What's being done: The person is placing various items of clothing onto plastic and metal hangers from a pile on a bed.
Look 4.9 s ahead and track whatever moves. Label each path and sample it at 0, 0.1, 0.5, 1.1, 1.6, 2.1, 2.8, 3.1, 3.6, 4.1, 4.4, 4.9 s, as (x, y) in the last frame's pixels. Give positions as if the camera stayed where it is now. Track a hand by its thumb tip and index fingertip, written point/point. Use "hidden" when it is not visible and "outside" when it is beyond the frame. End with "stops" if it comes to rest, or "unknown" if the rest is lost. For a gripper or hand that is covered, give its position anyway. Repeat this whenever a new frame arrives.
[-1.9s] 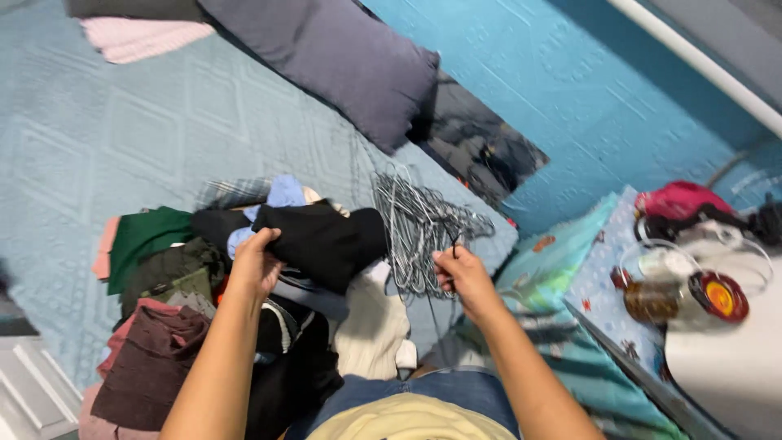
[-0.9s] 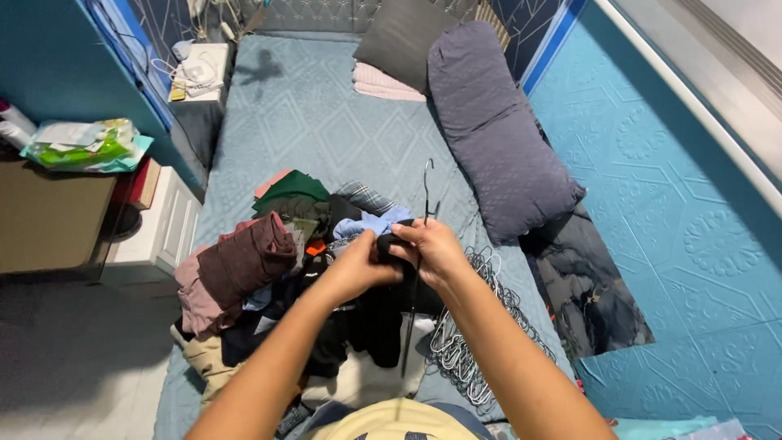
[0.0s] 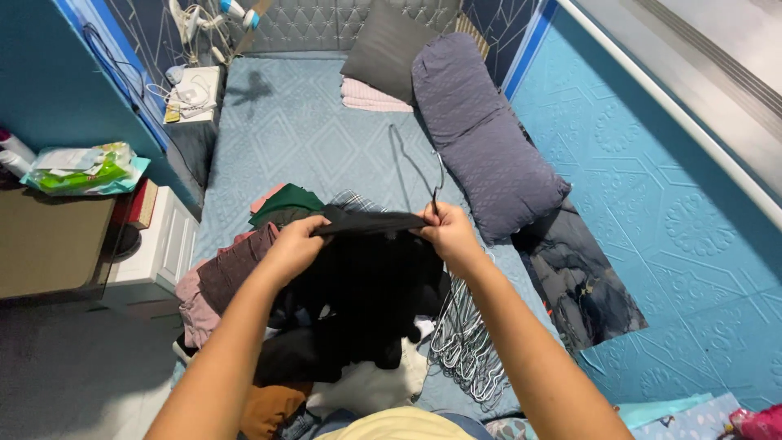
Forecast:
black collared shirt: (373, 275) (373, 276) (349, 288) (359, 293) (327, 290) (269, 316) (134, 420) outside (104, 399) (80, 358) (31, 327) (54, 263)
black wire hanger: (430, 208) (435, 202) (451, 211) (412, 260) (400, 221) (366, 259) outside outside outside outside outside outside
left hand: (314, 240)/(324, 219) (336, 236)/(346, 234) (334, 234)/(345, 234) (357, 246)/(354, 228) (318, 232)/(307, 225) (224, 292)/(240, 267) outside outside outside outside outside outside
right hand: (420, 235)/(433, 226) (425, 226)/(440, 221) (469, 196)/(458, 196) (399, 228)/(389, 231) (447, 190)/(417, 195) (313, 319)/(297, 295) (60, 297)/(69, 300) outside outside outside outside (135, 173)/(139, 175)

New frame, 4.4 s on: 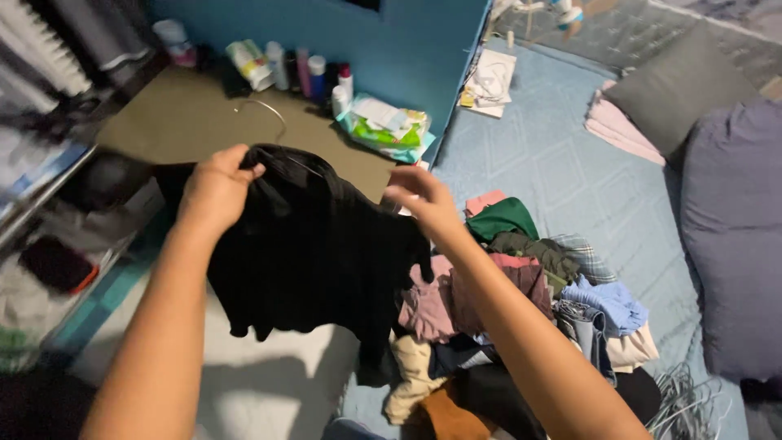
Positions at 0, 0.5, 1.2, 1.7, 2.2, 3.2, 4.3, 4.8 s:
black collared shirt: (305, 251) (314, 180) (301, 186) (317, 202) stops
black wire hanger: (279, 153) (325, 89) hidden hidden hidden hidden hidden hidden
pink and maroon shirt: (507, 293) (507, 293) (507, 293) (507, 293) (507, 289) (584, 334) (593, 375) (608, 393)
black wire hanger: hidden hidden hidden hidden hidden hidden (706, 383) (744, 350)
left hand: (262, 166)/(253, 160) (310, 107)/(304, 102) (330, 159)/(329, 141) (426, 240)/(434, 221) (532, 339)/(551, 309) (596, 347)/(599, 336) (553, 311)/(573, 304) (616, 369)/(608, 352)
right hand: (387, 199)/(389, 176) (488, 196)/(484, 195) (483, 268)/(482, 266) (550, 377)/(550, 371) (622, 427)/(620, 421) outside (663, 399)/(686, 408) (685, 391)/(711, 411)

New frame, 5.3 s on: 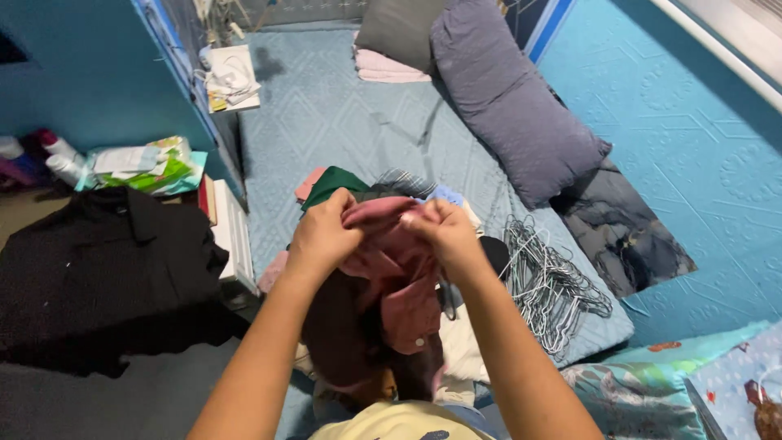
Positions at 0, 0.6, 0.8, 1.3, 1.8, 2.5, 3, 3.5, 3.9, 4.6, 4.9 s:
pink and maroon shirt: (379, 287) (347, 285) (340, 285) (344, 286) (344, 277) (376, 280) (349, 282) (339, 267) (359, 262) (408, 255) (412, 256)
black wire hanger: (430, 183) (432, 191) (435, 231) (434, 246) (445, 240) (420, 239) (399, 233) (301, 221) (328, 229) (371, 214) (387, 202)
left hand: (357, 226)/(347, 212) (298, 243)/(317, 244) (286, 231)/(300, 229) (298, 225)/(306, 223) (307, 220)/(315, 220) (380, 243)/(368, 227) (361, 216)/(358, 202) (254, 215)/(257, 226) (293, 226)/(292, 240) (349, 207)/(344, 232) (364, 196)/(360, 217)
right hand: (406, 225)/(429, 227) (453, 220)/(455, 197) (489, 212)/(484, 204) (491, 230)/(484, 223) (502, 225)/(495, 223) (453, 229)/(444, 230) (399, 289)/(394, 291) (441, 200)/(431, 205) (454, 166)/(446, 177) (513, 147)/(502, 156) (504, 187)/(505, 188)

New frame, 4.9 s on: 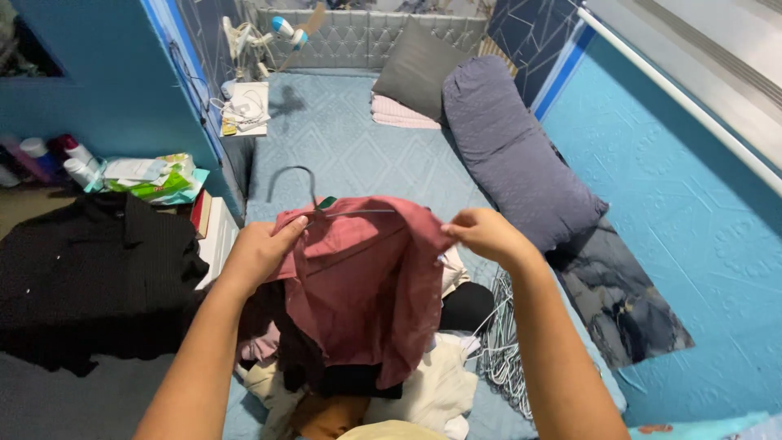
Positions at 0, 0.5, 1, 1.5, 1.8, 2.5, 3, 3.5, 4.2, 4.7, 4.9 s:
pink and maroon shirt: (354, 287) (356, 292) (319, 286) (318, 282) (317, 283) (318, 294) (312, 281) (324, 243) (287, 251) (156, 265) (51, 266)
black wire hanger: (328, 230) (356, 227) (350, 213) (322, 199) (317, 206) (335, 210) (319, 221) (320, 156) (269, 171) (109, 176) outside
left hand: (302, 221)/(302, 241) (305, 255)/(306, 253) (167, 265)/(165, 244) (206, 235)/(170, 203) (198, 211)/(201, 205) (236, 210)/(248, 205) (237, 202)/(244, 195) (236, 177)/(244, 164) (178, 180)/(169, 148) outside outside
right hand: (445, 230)/(452, 232) (363, 228)/(356, 217) (359, 203)/(350, 195) (320, 183)/(321, 180) (314, 198)/(314, 193) (396, 234)/(419, 215) (434, 211)/(431, 213) (338, 209)/(336, 225) (336, 202)/(338, 196) (182, 209)/(183, 202) (70, 227)/(77, 221)

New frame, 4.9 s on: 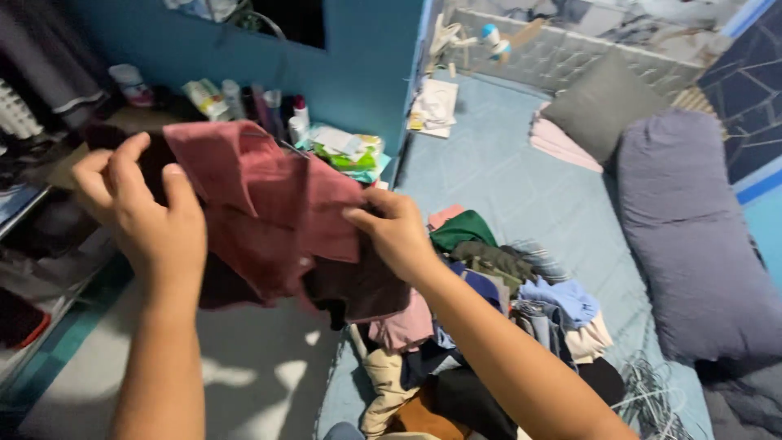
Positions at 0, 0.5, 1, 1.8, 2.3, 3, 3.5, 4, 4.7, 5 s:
pink and maroon shirt: (281, 220) (262, 264) (257, 221) stops
black wire hanger: (279, 141) (212, 184) (264, 138) (310, 160) stops
grey polo shirt with navy collar: (479, 287) (479, 287) (479, 287) (469, 292) (503, 332) (565, 340) (553, 353) (544, 343) (549, 341) (541, 341)
white wire hanger: hidden hidden hidden hidden hidden hidden hidden (601, 414) (612, 421) (661, 426)
left hand: (178, 178)/(163, 155) (268, 210)/(257, 213) (311, 159)/(300, 159) (382, 238)/(371, 209) (539, 315)/(562, 289) (539, 288)/(553, 280) (535, 308)/(554, 304) (555, 323)/(562, 304) (555, 323)/(558, 306) (548, 322)/(555, 304)
right hand: (348, 214)/(349, 208) (300, 240)/(301, 219) (445, 243)/(441, 241) (492, 314)/(486, 317) (563, 284)/(569, 301) (682, 369)/(669, 347) (627, 388)/(622, 380) (601, 436)/(594, 430) (613, 431)/(610, 429) (666, 439)/(686, 439)

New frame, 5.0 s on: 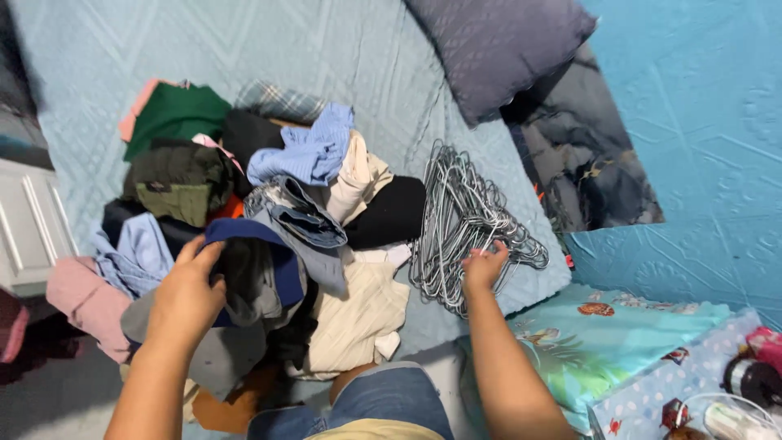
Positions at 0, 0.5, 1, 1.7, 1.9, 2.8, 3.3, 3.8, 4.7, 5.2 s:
grey polo shirt with navy collar: (226, 306) (180, 352) (107, 422) outside outside outside outside outside outside outside
white wire hanger: (470, 242) (424, 226) (145, 407) (75, 393) (63, 374) outside outside outside outside hidden
left hand: (217, 279)/(222, 243) (92, 322)/(114, 273) outside/(7, 317) outside outside outside outside outside outside outside
right hand: (475, 253)/(493, 241) (458, 288)/(461, 261) (252, 438)/(241, 401) (116, 398)/(111, 384) (147, 370)/(137, 366) (133, 340)/(135, 323) (177, 235)/(142, 260) (185, 245)/(207, 226) (27, 332)/outside unknown

